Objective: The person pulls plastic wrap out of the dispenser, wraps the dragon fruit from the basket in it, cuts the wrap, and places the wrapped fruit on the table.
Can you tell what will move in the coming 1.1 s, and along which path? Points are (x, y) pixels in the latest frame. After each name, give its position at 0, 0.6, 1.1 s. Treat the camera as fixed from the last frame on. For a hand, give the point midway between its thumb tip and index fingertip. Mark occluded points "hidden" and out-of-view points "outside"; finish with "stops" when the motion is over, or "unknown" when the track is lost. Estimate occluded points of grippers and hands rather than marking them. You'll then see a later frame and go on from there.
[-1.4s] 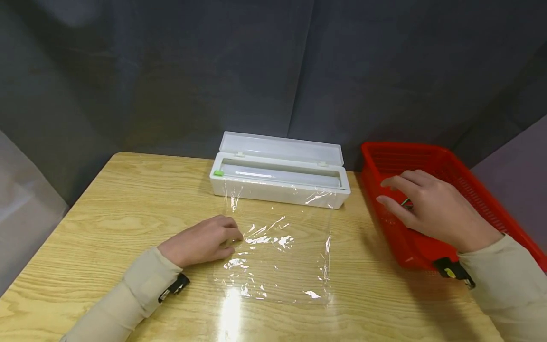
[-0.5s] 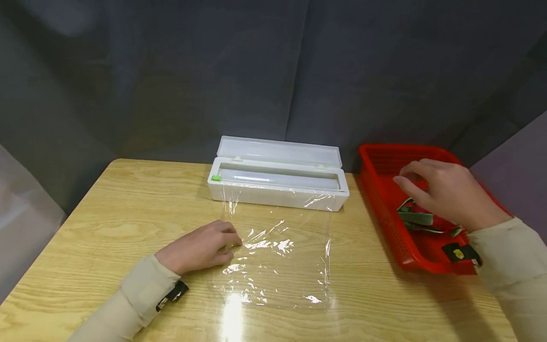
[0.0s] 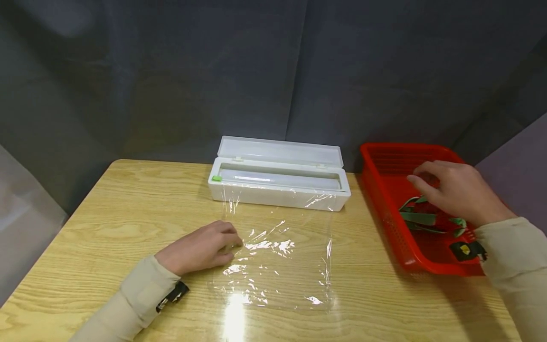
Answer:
right hand: (414, 180) (418, 183) (417, 193)

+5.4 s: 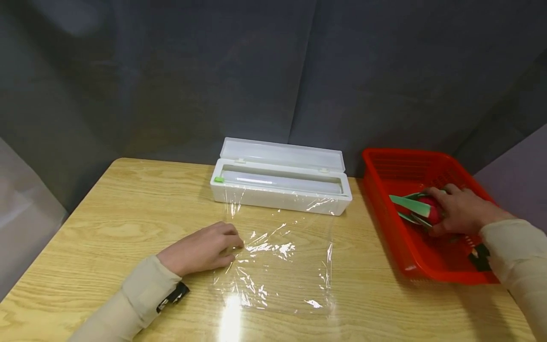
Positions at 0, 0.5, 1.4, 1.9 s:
red dragon fruit with green leaves: (426, 210) (432, 204) (445, 190) (437, 182)
right hand: (429, 211) (435, 207) (449, 193) (440, 184)

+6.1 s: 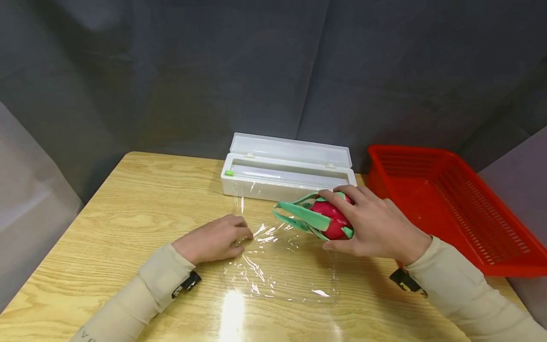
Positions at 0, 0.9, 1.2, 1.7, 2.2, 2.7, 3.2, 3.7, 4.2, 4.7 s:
red dragon fruit with green leaves: (325, 219) (302, 229) (297, 232) (290, 237) (288, 238) (287, 241) (286, 244) stops
right hand: (329, 219) (305, 228) (300, 231) (294, 236) (290, 239) (290, 242) (289, 245) stops

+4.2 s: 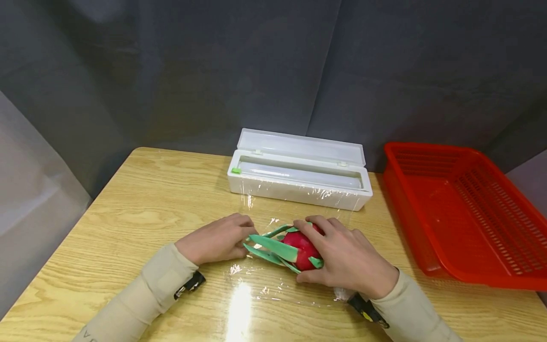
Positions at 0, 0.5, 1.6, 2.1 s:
left hand: (260, 244) (261, 243) (262, 241) (260, 232)

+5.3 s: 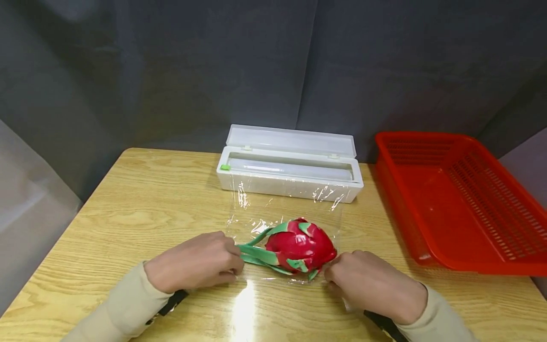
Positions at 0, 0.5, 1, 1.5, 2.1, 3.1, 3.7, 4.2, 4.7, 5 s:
left hand: (244, 274) (248, 260) (254, 250) (261, 244) (268, 245) (272, 243) (274, 251) (275, 260) (274, 250) (277, 247)
right hand: (345, 287) (337, 274) (338, 270) (334, 266) (339, 256) (329, 253) (326, 242) (323, 235) (323, 230) (323, 228)

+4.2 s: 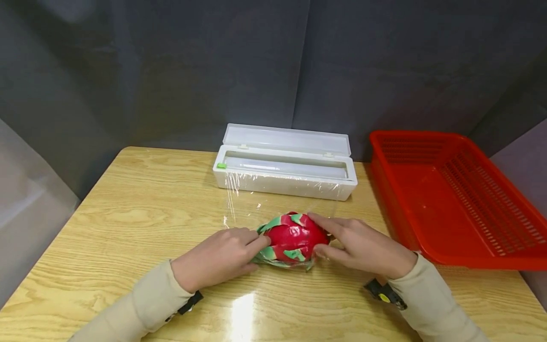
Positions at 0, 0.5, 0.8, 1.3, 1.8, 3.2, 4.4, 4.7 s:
red dragon fruit with green leaves: (289, 238) (289, 235) (290, 233) (289, 233) (288, 231) (288, 227) stops
left hand: (270, 255) (269, 246) (272, 243) (269, 233) (268, 227) stops
right hand: (317, 231) (317, 227) (318, 224) (317, 224) (316, 221) (319, 245) (338, 233) (336, 227)

